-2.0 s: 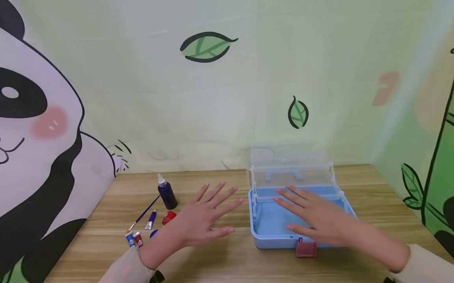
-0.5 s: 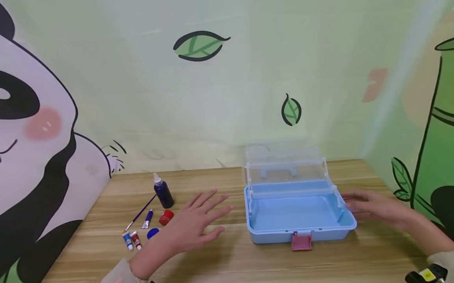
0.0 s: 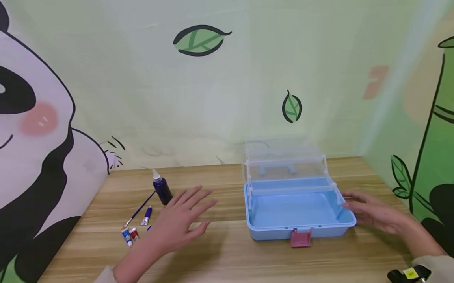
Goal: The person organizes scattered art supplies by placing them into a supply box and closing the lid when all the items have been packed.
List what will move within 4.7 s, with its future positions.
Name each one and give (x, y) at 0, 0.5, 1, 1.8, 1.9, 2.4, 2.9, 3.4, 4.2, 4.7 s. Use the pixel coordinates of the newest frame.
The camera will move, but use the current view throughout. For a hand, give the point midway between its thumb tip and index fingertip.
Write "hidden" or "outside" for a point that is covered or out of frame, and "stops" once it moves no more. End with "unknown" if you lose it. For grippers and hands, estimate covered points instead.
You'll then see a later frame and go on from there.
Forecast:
thin blue paintbrush: (139, 209) (139, 209) (139, 209) (139, 209) (139, 209) (145, 204) (148, 203) stops
left hand: (212, 205) (184, 198) (154, 201) (145, 198) (144, 198) (152, 199) stops

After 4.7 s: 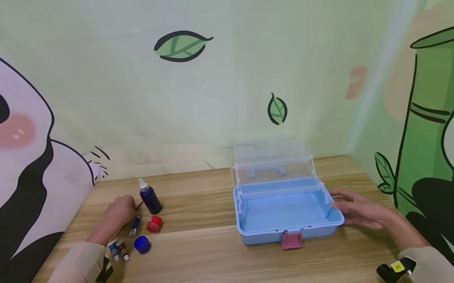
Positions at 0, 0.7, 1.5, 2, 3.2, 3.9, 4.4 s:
thin blue paintbrush: (135, 210) (127, 207) (125, 199) (121, 198) (128, 185) (140, 178) (148, 175)
left hand: (140, 207) (132, 205) (130, 200) (128, 198) (135, 185) (145, 179) (153, 174)

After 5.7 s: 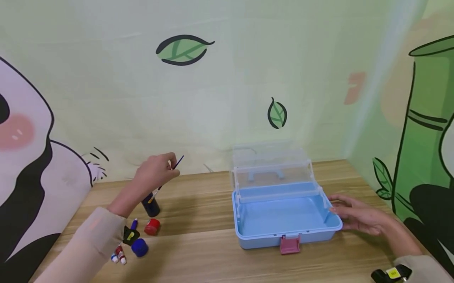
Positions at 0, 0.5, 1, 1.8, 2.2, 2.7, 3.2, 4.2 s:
thin blue paintbrush: (170, 171) (183, 167) (195, 162) (214, 157) (212, 154) (228, 152) (248, 151) (264, 158)
left hand: (178, 169) (186, 167) (196, 162) (211, 160) (208, 157) (222, 153) (240, 153) (264, 157)

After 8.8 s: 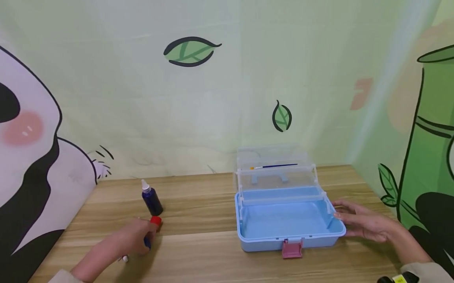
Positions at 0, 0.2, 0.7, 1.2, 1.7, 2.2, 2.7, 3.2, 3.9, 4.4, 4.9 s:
small blue paint pot: (147, 242) (148, 241) (147, 237) (147, 227) (155, 219) (164, 210) (175, 203) (191, 196) (206, 181) (218, 166) (225, 155)
left hand: (152, 237) (152, 237) (152, 234) (155, 225) (162, 217) (170, 210) (180, 204) (194, 197) (207, 181) (217, 169) (225, 158)

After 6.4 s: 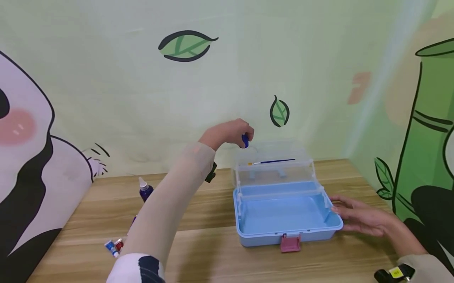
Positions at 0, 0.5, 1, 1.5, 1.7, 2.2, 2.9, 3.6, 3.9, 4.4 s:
small red paint pot: hidden hidden hidden (155, 220) (155, 220) (155, 220) (155, 220) (159, 221) (161, 222) (165, 221)
left hand: (243, 144) (248, 149) (243, 143) (214, 162) (199, 175) (173, 200) (163, 215) (166, 219) (170, 218) (173, 214)

